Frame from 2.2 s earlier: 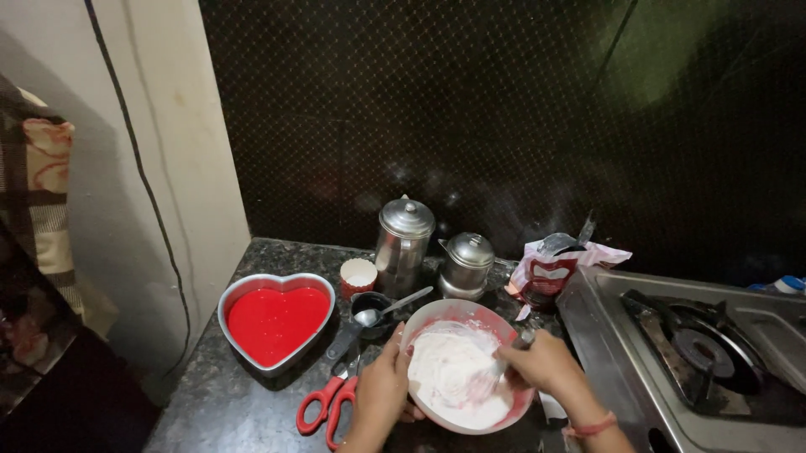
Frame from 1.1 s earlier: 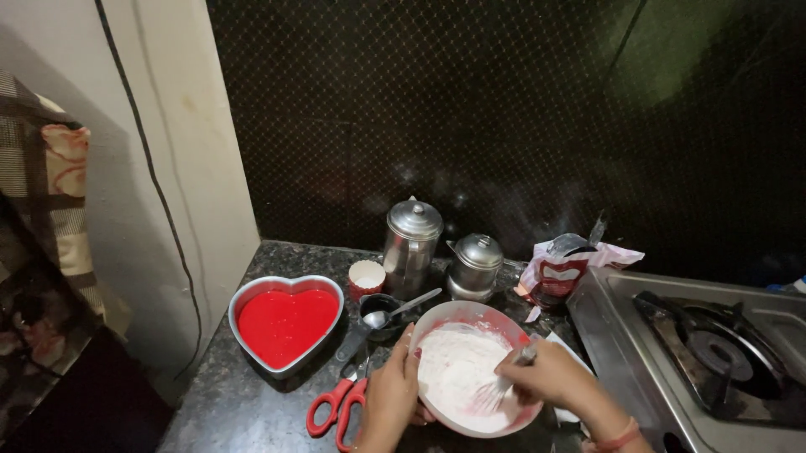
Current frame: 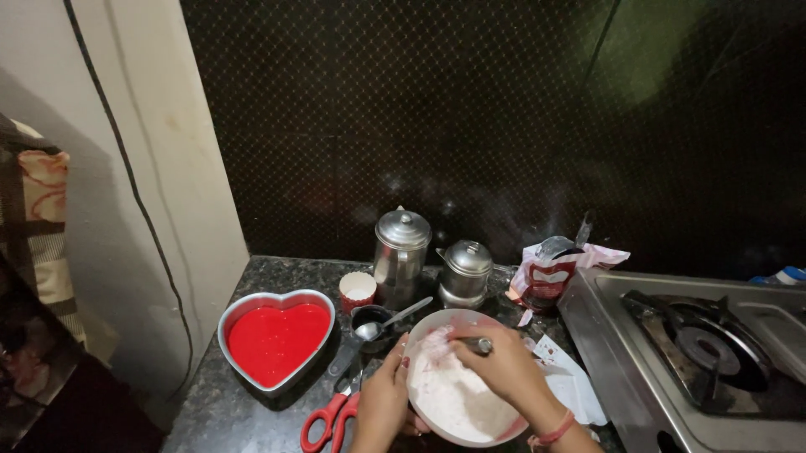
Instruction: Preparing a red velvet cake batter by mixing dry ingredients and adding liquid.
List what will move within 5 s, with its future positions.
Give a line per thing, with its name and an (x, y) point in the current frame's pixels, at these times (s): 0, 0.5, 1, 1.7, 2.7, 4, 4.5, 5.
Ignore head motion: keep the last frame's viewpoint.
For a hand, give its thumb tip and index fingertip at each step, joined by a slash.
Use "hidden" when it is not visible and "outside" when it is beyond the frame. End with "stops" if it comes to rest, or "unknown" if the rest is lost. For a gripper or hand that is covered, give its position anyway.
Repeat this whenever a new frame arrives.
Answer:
steel wire whisk: (458, 345) (508, 342) (517, 356) (519, 344) (534, 368) (488, 352) (482, 353) (486, 336)
left hand: (405, 360)/(404, 335) (405, 363)/(404, 338) (397, 370)/(396, 340) (401, 374)/(402, 339) (400, 381)/(402, 339) (404, 379)/(401, 343) (405, 377)/(402, 341) (404, 371)/(403, 336)
right hand: (455, 348)/(452, 335) (502, 326)/(511, 331) (509, 346)/(531, 360) (511, 334)/(518, 333) (533, 350)/(539, 367) (483, 339)/(492, 355) (470, 342)/(472, 344) (481, 324)/(493, 338)

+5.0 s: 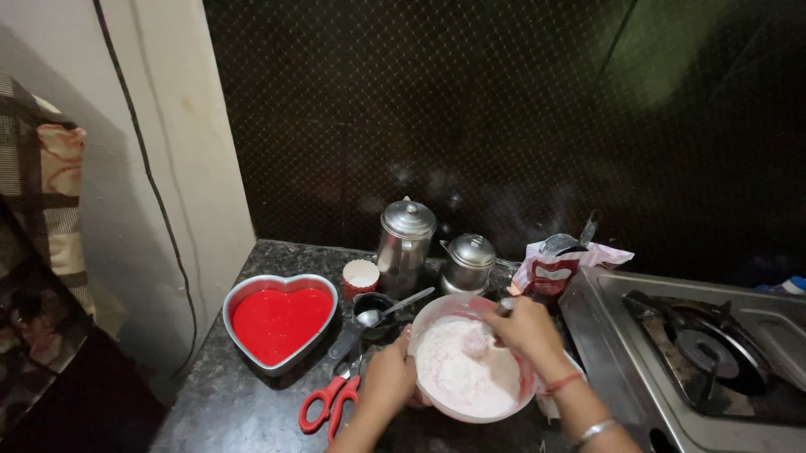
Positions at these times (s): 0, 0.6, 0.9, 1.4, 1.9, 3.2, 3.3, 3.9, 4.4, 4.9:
steel wire whisk: (489, 327) (508, 386) (464, 377) (509, 336) (521, 347) (466, 345) (500, 362) (494, 371) (501, 365) (520, 343)
left hand: (406, 357)/(407, 323) (404, 347)/(405, 311) (401, 351)/(407, 319) (396, 363)/(401, 335) (410, 365)/(401, 327) (417, 367)/(405, 328) (419, 367)/(407, 329) (416, 369)/(407, 330) (411, 361)/(405, 326) (410, 360)/(409, 326)
right hand: (484, 315)/(495, 330) (507, 382)/(501, 389) (461, 374)/(456, 378) (506, 325)/(511, 321) (516, 341)/(519, 338) (470, 345)/(466, 344) (484, 346)/(491, 350) (487, 359)/(500, 370) (493, 349)/(506, 350) (543, 331)/(523, 335)

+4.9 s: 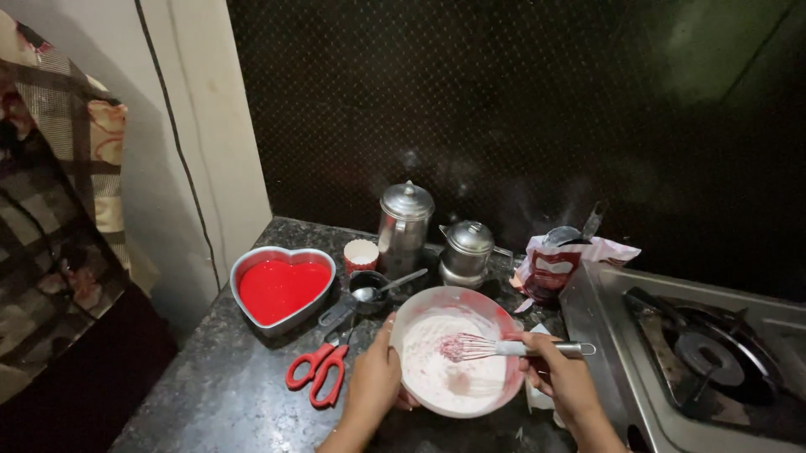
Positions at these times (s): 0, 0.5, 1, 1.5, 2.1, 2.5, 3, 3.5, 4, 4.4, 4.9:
steel wire whisk: (506, 347) (514, 356) (512, 356) (508, 355) (447, 351) (448, 346) (463, 349) (485, 350) stops
left hand: (391, 352)/(396, 319) (385, 341)/(390, 309) (389, 346)/(397, 315) (393, 338)/(397, 311) (387, 344)/(392, 317) (388, 342)/(392, 316) (392, 344)/(396, 323) (364, 327)/(363, 312) (354, 316)/(333, 281) (374, 311)/(358, 277) (408, 293)/(415, 274)
right hand: (532, 337)/(511, 339) (539, 348)/(518, 347) (543, 346)/(516, 343) (536, 337)/(511, 340) (446, 336)/(443, 346) (453, 335)/(453, 344) (473, 333)/(461, 340) (484, 327)/(504, 291) (474, 332)/(505, 295) (486, 331)/(514, 298) (495, 341)/(511, 311)

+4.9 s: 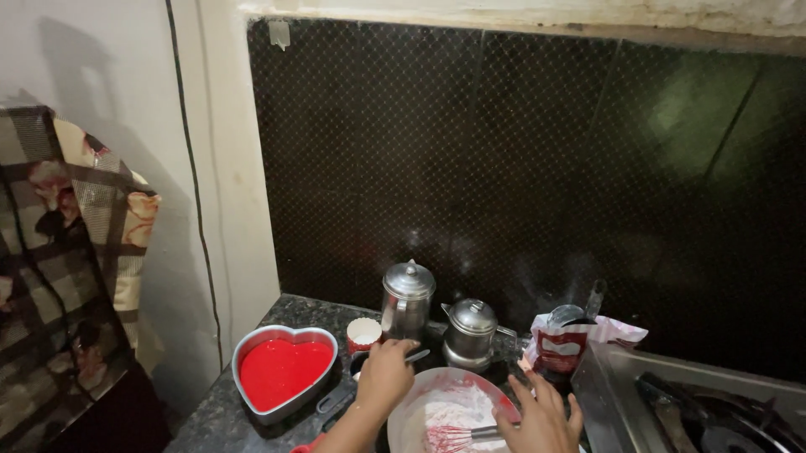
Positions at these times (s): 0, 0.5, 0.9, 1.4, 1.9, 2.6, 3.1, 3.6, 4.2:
small steel spoon: (414, 356) (414, 356) (414, 356) (414, 356) (420, 355) (374, 352) (351, 344) (337, 322) hidden
left hand: (405, 365)/(413, 345) (422, 360)/(422, 332) (408, 365)/(432, 345) (385, 353)/(391, 348) (411, 369)/(419, 351) (370, 327)/(368, 327) (334, 323)/(336, 323) (312, 308)/(316, 319) (332, 321)/(327, 326)
right hand: (499, 418)/(516, 383) (502, 398)/(520, 361) (497, 345)/(514, 317) (503, 332)/(508, 318) (501, 330)/(499, 327) (499, 333)/(499, 328) stops

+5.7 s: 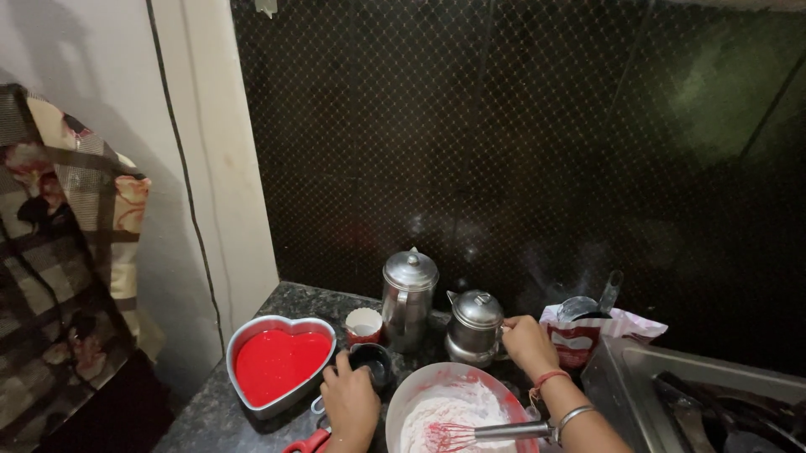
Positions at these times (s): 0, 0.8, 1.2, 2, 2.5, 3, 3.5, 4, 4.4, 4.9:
dark measuring cup with handle: (369, 365) (382, 334) (372, 341) (365, 351) (359, 351) (367, 344) (358, 344) (360, 352) stops
tall steel lidded pot: (409, 298) (409, 298) (409, 298) (405, 297) (424, 319) (428, 323) (425, 325) (424, 328) stops
left hand: (365, 388)/(366, 374) (390, 352)/(377, 341) (379, 359)/(366, 355) (374, 369)/(353, 360) (369, 374)/(346, 365) (371, 372)/(352, 357) (367, 370)/(345, 355) (369, 378)/(347, 366) stops
right hand: (504, 327)/(503, 321) (507, 328)/(511, 327) (467, 314)/(471, 281) (396, 301)/(390, 312) (460, 302)/(462, 319) (460, 290)/(463, 304) (429, 287)/(434, 304) (424, 289)/(436, 307) (422, 292)/(430, 309) (418, 293)/(430, 310)

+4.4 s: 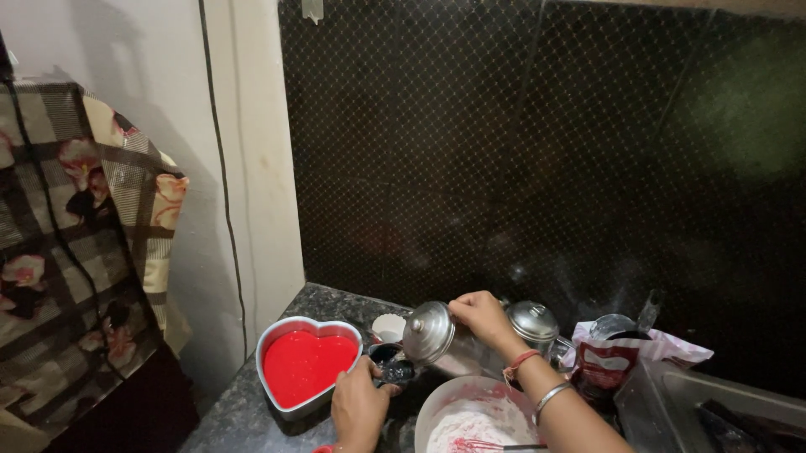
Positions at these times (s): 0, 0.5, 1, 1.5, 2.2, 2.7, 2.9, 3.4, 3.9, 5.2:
dark measuring cup with handle: (392, 365) (389, 365) (388, 363) (386, 364) (395, 350) (402, 362) (405, 367) (405, 383) (405, 382) (391, 376)
tall steel lidded pot: (453, 344) (449, 344) (449, 343) (448, 346) (454, 336) (470, 330) (463, 330) stops
left hand: (396, 390)/(372, 376) (395, 390)/(369, 377) (393, 387)/(368, 375) (392, 388)/(367, 375) (400, 373)/(376, 360) (407, 388)/(382, 373) (409, 392)/(386, 377) (410, 406)/(391, 393) (391, 405)/(367, 394) (353, 398)/(363, 402)
right hand: (452, 305)/(460, 323) (448, 306)/(461, 324) (450, 305)/(459, 322) (447, 308)/(454, 325) (470, 302)/(471, 317) (516, 309)/(510, 314) (512, 314)/(506, 319) (526, 360)/(529, 351) outside/(512, 444) (530, 429)/(536, 413)

